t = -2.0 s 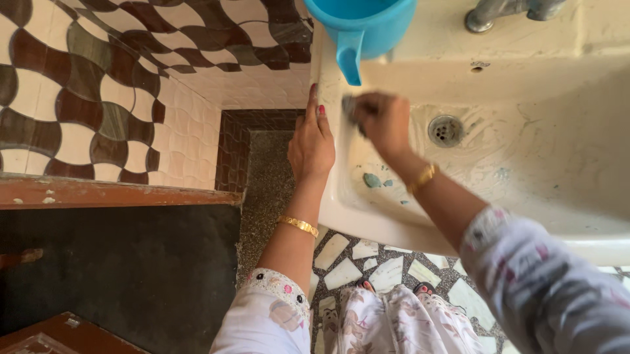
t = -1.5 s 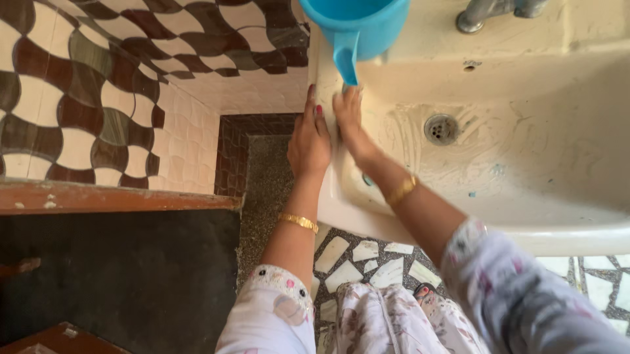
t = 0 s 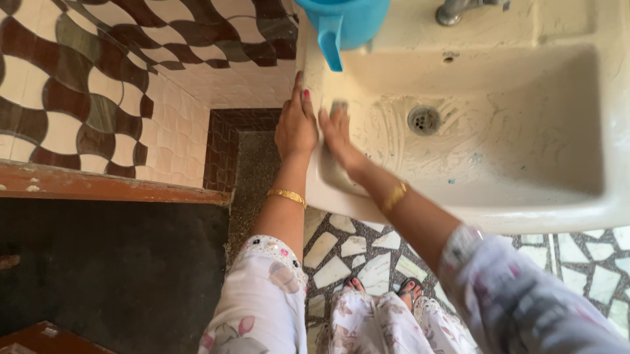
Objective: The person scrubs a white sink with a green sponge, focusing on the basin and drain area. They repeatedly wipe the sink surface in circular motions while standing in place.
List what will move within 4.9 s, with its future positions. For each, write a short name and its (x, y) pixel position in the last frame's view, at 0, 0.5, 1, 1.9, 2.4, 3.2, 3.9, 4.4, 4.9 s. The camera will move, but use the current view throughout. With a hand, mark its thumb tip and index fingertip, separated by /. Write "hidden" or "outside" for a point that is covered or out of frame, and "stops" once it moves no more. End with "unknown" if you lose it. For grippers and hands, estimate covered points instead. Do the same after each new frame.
green scrubbing sponge: (339, 111) (330, 119) (326, 123) (327, 132) (329, 120) (335, 124) (344, 89) (341, 109) (350, 154)
left hand: (307, 94)/(299, 74) (304, 94)/(294, 74) (309, 101)/(299, 84) (306, 97)/(299, 79) (306, 95)/(299, 76) (312, 96)/(304, 76) (312, 96)/(304, 76) (321, 97)/(304, 76) (339, 104)/(298, 65)
right hand: (320, 110)/(339, 99) (327, 123)/(339, 113) (329, 114)/(320, 107) (324, 120)/(338, 108) (327, 106)/(337, 95) (310, 99)/(329, 94) (330, 82)/(345, 73) (328, 95)/(343, 83) (351, 168)/(346, 137)

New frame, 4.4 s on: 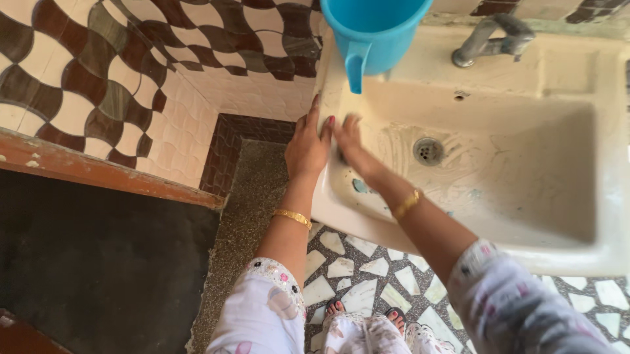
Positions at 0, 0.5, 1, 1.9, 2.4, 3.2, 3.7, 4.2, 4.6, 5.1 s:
green scrubbing sponge: (346, 136) (349, 180) (374, 100) (383, 96) (366, 191) (393, 101) (379, 102) (373, 93) (390, 113) (389, 106)
left hand: (330, 122)/(317, 101) (345, 131)/(313, 90) (351, 110)/(317, 80) (351, 108)/(316, 79) (352, 106)/(316, 79) (355, 101)/(319, 76) (350, 100)/(318, 76) (347, 96)/(314, 78) (347, 95)/(318, 80) (345, 93)/(315, 76)
right hand: (337, 122)/(352, 112) (348, 193)/(347, 163) (379, 127)/(365, 99) (410, 120)/(380, 101) (376, 196)/(362, 183) (404, 119)/(388, 106) (399, 116)/(369, 103) (394, 112)/(369, 93) (411, 123)/(380, 111) (413, 120)/(384, 104)

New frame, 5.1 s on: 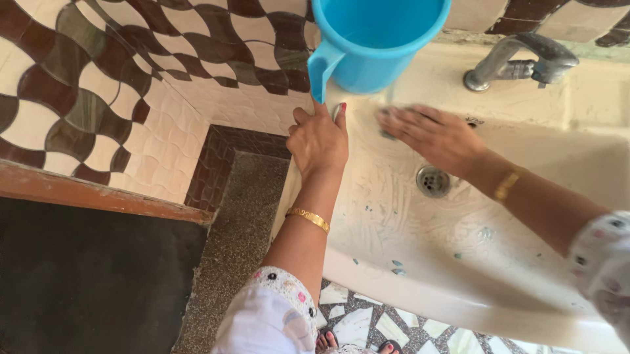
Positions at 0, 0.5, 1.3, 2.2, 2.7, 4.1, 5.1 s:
green scrubbing sponge: (390, 123) (373, 114) (410, 140) (416, 118) (364, 127) (363, 123) (367, 131)
left hand: (342, 108)/(310, 89) (344, 106)/(312, 89) (346, 110)/(314, 92) (344, 108)/(314, 99) (346, 112)/(313, 95) (345, 114)/(315, 108) (337, 109)/(320, 91)
right hand: (416, 139)/(385, 120) (400, 132)/(369, 114) (438, 150)/(398, 142) (424, 138)/(414, 127) (377, 140)/(372, 131) (372, 130)/(371, 122) (367, 130)/(374, 124)

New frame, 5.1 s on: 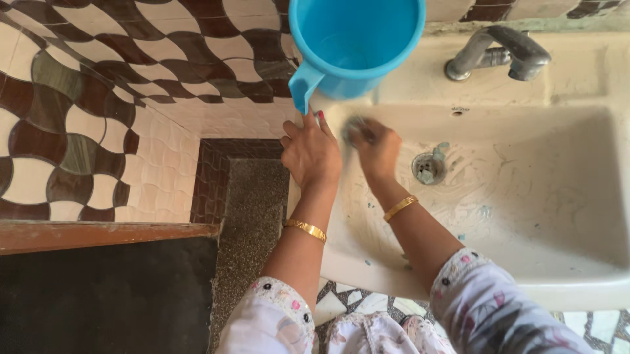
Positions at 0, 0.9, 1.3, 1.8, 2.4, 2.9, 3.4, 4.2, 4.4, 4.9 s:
green scrubbing sponge: (354, 131) (359, 139) (341, 122) (351, 145) (347, 206) (343, 192) (331, 210) (335, 150) (346, 123) (366, 250)
left hand: (322, 116)/(303, 101) (321, 112)/(299, 100) (322, 115)/(300, 101) (315, 110)/(280, 109) (313, 107)/(290, 113) (330, 112)/(296, 105) (308, 192)/(298, 165) (302, 193)/(301, 175) (303, 190)/(301, 173) (316, 194)/(299, 166)
right hand: (355, 130)/(360, 123) (354, 130)/(354, 125) (346, 126)/(347, 117) (354, 145)/(351, 140) (355, 201)/(348, 196) (347, 187)/(344, 184) (329, 236)/(332, 210) (318, 173)/(342, 143) (313, 137)/(349, 111) (349, 268)/(359, 240)

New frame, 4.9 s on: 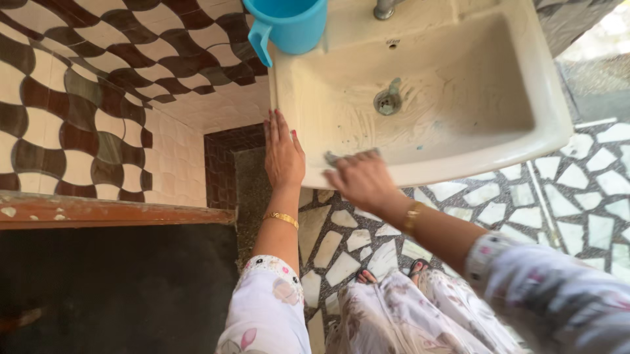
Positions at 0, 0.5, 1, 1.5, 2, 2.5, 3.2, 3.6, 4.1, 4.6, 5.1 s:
green scrubbing sponge: (339, 160) (334, 158) (379, 110) (377, 86) (394, 90) (373, 81) (337, 97) (354, 82) (342, 95) (334, 98) (341, 95)
left hand: (295, 129)/(277, 107) (309, 140)/(282, 105) (378, 110)/(345, 100) (398, 76)/(370, 77) (419, 93)/(395, 82) (411, 77)/(375, 76) (364, 84)/(333, 87) (388, 75)/(355, 73) (367, 72)/(335, 84) (356, 90)/(325, 88) (369, 88)/(335, 87)
right hand: (326, 172)/(334, 158) (333, 158)/(338, 159) (387, 108)/(379, 105) (400, 48)/(383, 22) (413, 53)/(389, 19) (432, 48)/(410, 12) (433, 46)/(412, 7) (440, 59)/(413, 7) stops

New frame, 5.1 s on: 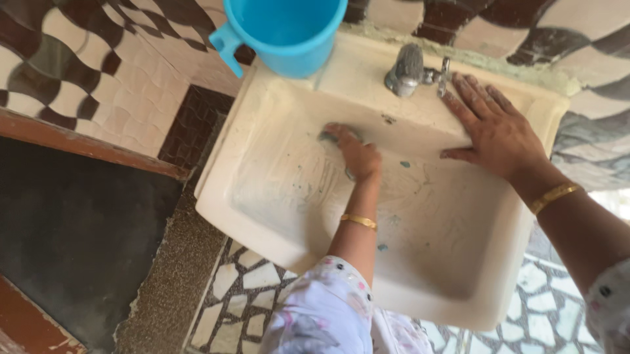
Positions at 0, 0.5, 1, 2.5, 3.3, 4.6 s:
green scrubbing sponge: (335, 134) (342, 135) (349, 126) (314, 119) (314, 109) (337, 127)
left hand: (366, 142)/(332, 122) (377, 145)/(344, 123) (384, 148)/(351, 117) (357, 134)/(322, 108) (349, 129)/(318, 96) (374, 150)/(341, 119)

